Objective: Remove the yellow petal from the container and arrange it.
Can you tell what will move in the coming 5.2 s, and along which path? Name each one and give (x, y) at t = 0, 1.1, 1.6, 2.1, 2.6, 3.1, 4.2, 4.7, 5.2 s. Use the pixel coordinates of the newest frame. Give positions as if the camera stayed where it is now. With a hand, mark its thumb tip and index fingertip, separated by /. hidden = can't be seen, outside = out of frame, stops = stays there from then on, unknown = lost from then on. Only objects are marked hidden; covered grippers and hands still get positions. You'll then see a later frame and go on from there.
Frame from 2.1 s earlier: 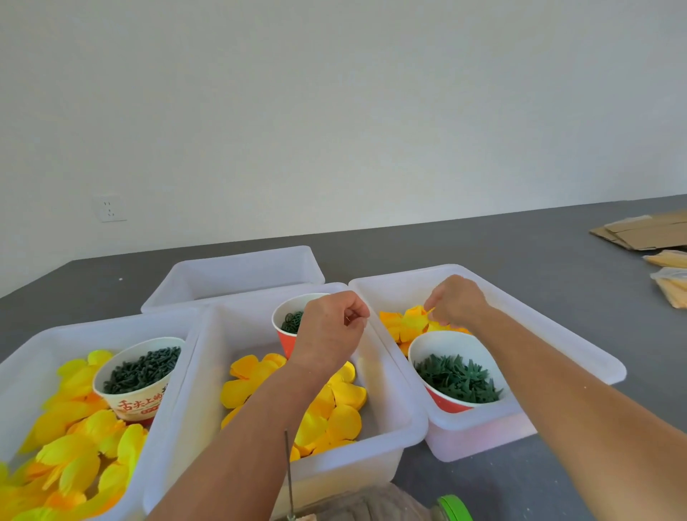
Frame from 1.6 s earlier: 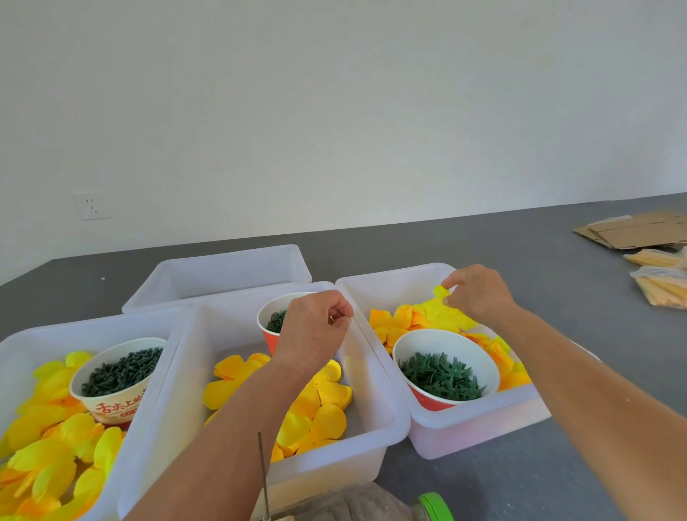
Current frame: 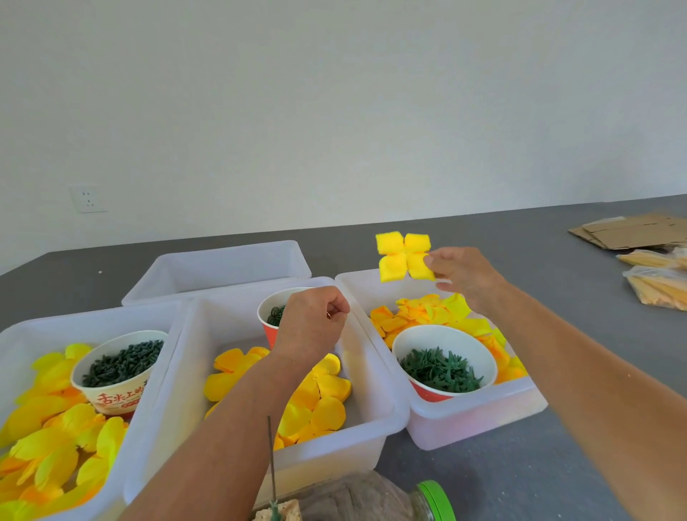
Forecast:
yellow four-lobed fabric petal stack: (405, 256) (321, 289) (334, 289) (334, 289) (333, 291) (327, 285) (345, 298) (353, 292) (354, 294)
left hand: (338, 306)/(347, 305) (320, 283)/(320, 284) (338, 283)/(334, 280) (343, 286)/(332, 283) (347, 290)/(335, 283) (335, 280)/(326, 279) (339, 283)/(328, 269) (361, 296)/(357, 277) (351, 282)/(361, 284)
right hand: (423, 260)/(420, 259) (343, 303)/(344, 302) (351, 296)/(344, 296) (348, 290)/(351, 302) (356, 287)/(358, 302) (356, 292)/(349, 289) (363, 280)/(380, 299) (363, 277)/(350, 278) (366, 277)/(353, 270)

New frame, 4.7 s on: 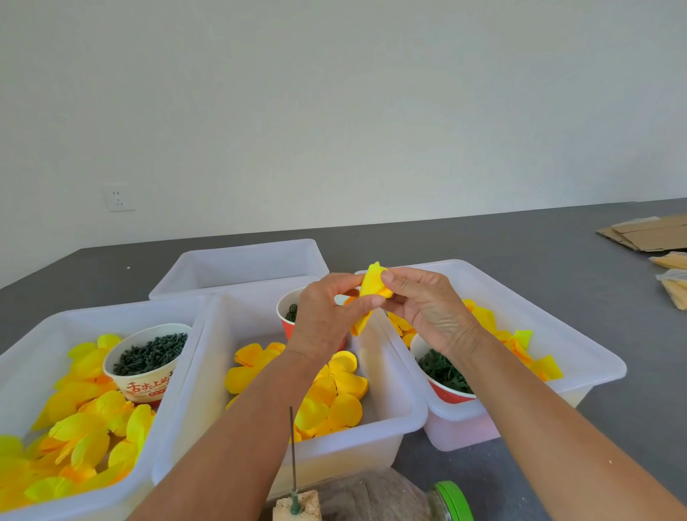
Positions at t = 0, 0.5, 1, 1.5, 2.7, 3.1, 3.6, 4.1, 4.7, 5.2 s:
yellow four-lobed fabric petal stack: (371, 290) (372, 292) (375, 292) (363, 289) (374, 297) (365, 304) (362, 297) (375, 304) (372, 305) (377, 293)
left hand: (380, 294)/(375, 275) (369, 280)/(379, 282) (359, 286)/(360, 283) (353, 286)/(353, 288) (353, 265)/(350, 304) (351, 283)/(348, 285) (349, 283)/(350, 281) (370, 274)/(360, 285) (356, 287)/(355, 295) (349, 283)/(351, 291)
right hand: (382, 275)/(368, 276) (385, 276)/(372, 269) (381, 279)/(379, 277) (375, 287)/(380, 281) (381, 283)/(390, 276) (374, 295)/(373, 283) (360, 304)/(364, 278) (368, 297)/(368, 280) (367, 306)/(365, 265) (380, 289)/(381, 266)

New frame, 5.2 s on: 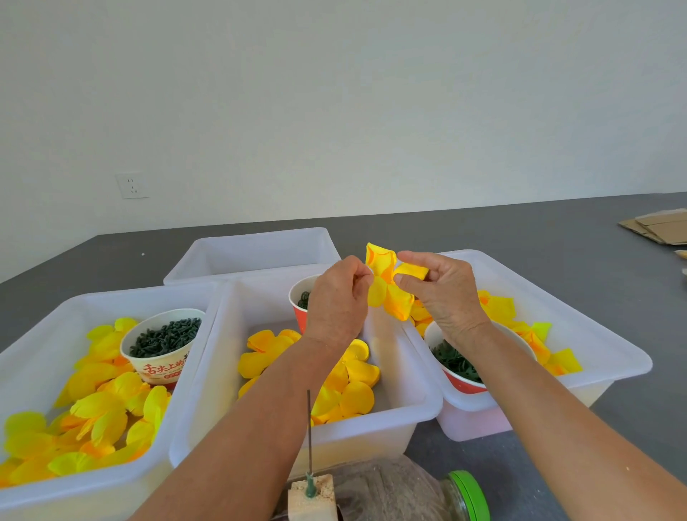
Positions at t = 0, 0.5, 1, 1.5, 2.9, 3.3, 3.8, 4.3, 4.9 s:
yellow four-lobed fabric petal stack: (391, 281) (383, 291) (395, 281) (417, 265) (456, 237) (403, 273) (399, 295) (387, 290) (398, 287)
single yellow-green fabric petal: (377, 289) (371, 300) (366, 285) (360, 269) (425, 300) hidden hidden hidden hidden
left hand: (362, 270)/(365, 278) (377, 273)/(362, 280) (345, 273)/(352, 278) (339, 265)/(344, 276) (424, 293)/(415, 277) (364, 248)/(385, 265) (390, 278)/(384, 289) (363, 266)/(370, 277) (392, 254)/(400, 279)
right hand: (394, 277)/(395, 254) (384, 285)/(381, 266) (405, 273)/(400, 255) (431, 264)/(432, 244) (467, 240)/(478, 224) (418, 270)/(430, 228) (409, 274)/(403, 283) (400, 274)/(395, 278) (384, 288)/(395, 289)

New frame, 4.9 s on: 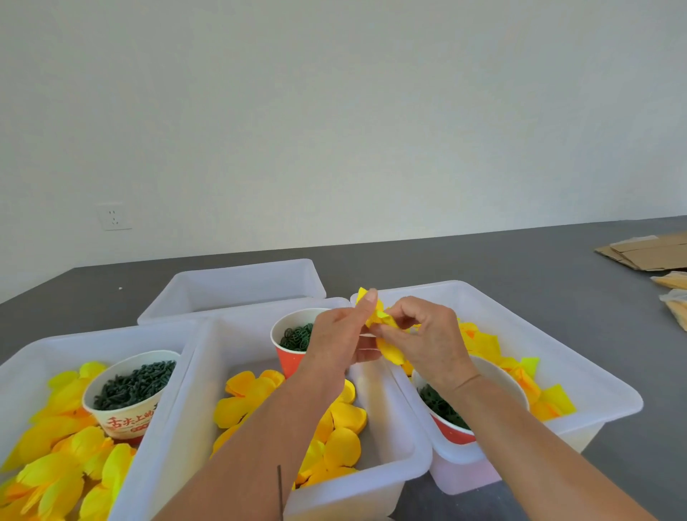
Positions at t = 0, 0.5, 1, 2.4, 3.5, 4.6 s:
yellow four-lobed fabric petal stack: (383, 325) (378, 327) (375, 331) (379, 335) (379, 335) (378, 341)
left hand: (376, 291)/(385, 316) (372, 328)/(379, 323) (375, 322)/(373, 323) (373, 332)/(376, 323) (371, 320)/(373, 318) (372, 321)/(376, 323)
right hand: (369, 327)/(380, 327) (386, 306)/(386, 319) (375, 320)/(373, 318) (383, 326)/(381, 325) stops

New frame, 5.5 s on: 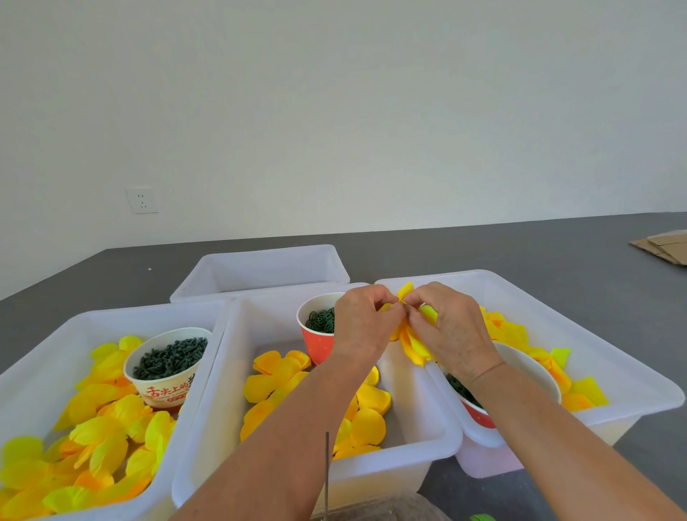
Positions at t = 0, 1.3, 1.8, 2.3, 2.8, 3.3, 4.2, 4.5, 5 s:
yellow four-lobed fabric petal stack: (409, 322) (393, 308) (395, 310) (402, 307) (399, 304) (404, 306) (403, 303) (399, 300) (399, 298)
left hand: (399, 306)/(403, 310) (386, 297)/(389, 285) (396, 302)/(392, 305) (400, 306)/(391, 311) (384, 304)/(375, 292) (393, 294)/(388, 285) (390, 305)/(384, 298) (397, 299)/(393, 307) (389, 302)/(387, 315)
right hand: (408, 308)/(406, 306) (410, 302)/(412, 312) (414, 312)/(414, 315) (408, 300)/(411, 299) (416, 287)/(420, 286) (430, 296)/(426, 289) (406, 305)/(408, 298) (407, 298)/(401, 297) (404, 294)/(411, 311)

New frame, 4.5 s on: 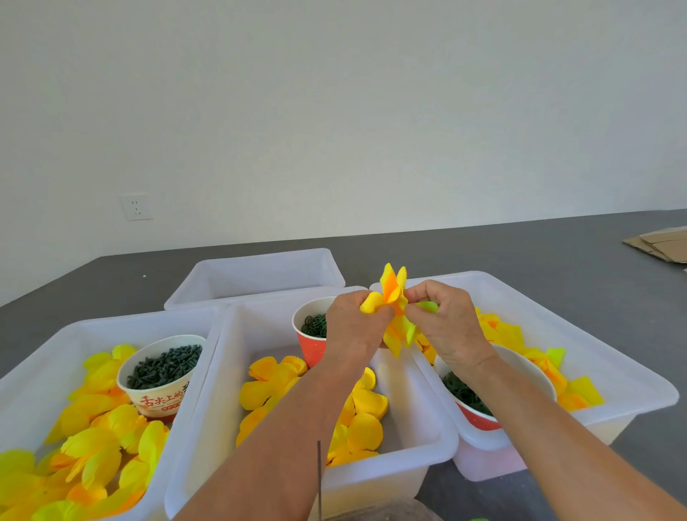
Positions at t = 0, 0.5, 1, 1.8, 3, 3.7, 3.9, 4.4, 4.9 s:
yellow four-lobed fabric petal stack: (394, 303) (394, 301) (387, 301) (387, 302) (398, 307) (393, 308) (397, 308) (384, 311) (378, 302)
left hand: (392, 303)/(388, 311) (383, 305)/(382, 319) (370, 304)/(372, 312) (370, 301)/(373, 314) (393, 289)/(394, 301) (378, 291)/(379, 304) (389, 291)/(383, 306) (366, 290)/(368, 306) (360, 283)/(368, 289)
right hand: (402, 301)/(396, 300) (398, 298)/(406, 314) (415, 300)/(416, 304) (416, 283)/(415, 291) (412, 301)/(418, 308) (405, 293)/(412, 306) (414, 296)/(418, 312) (402, 290)/(407, 312) (389, 298)/(404, 303)

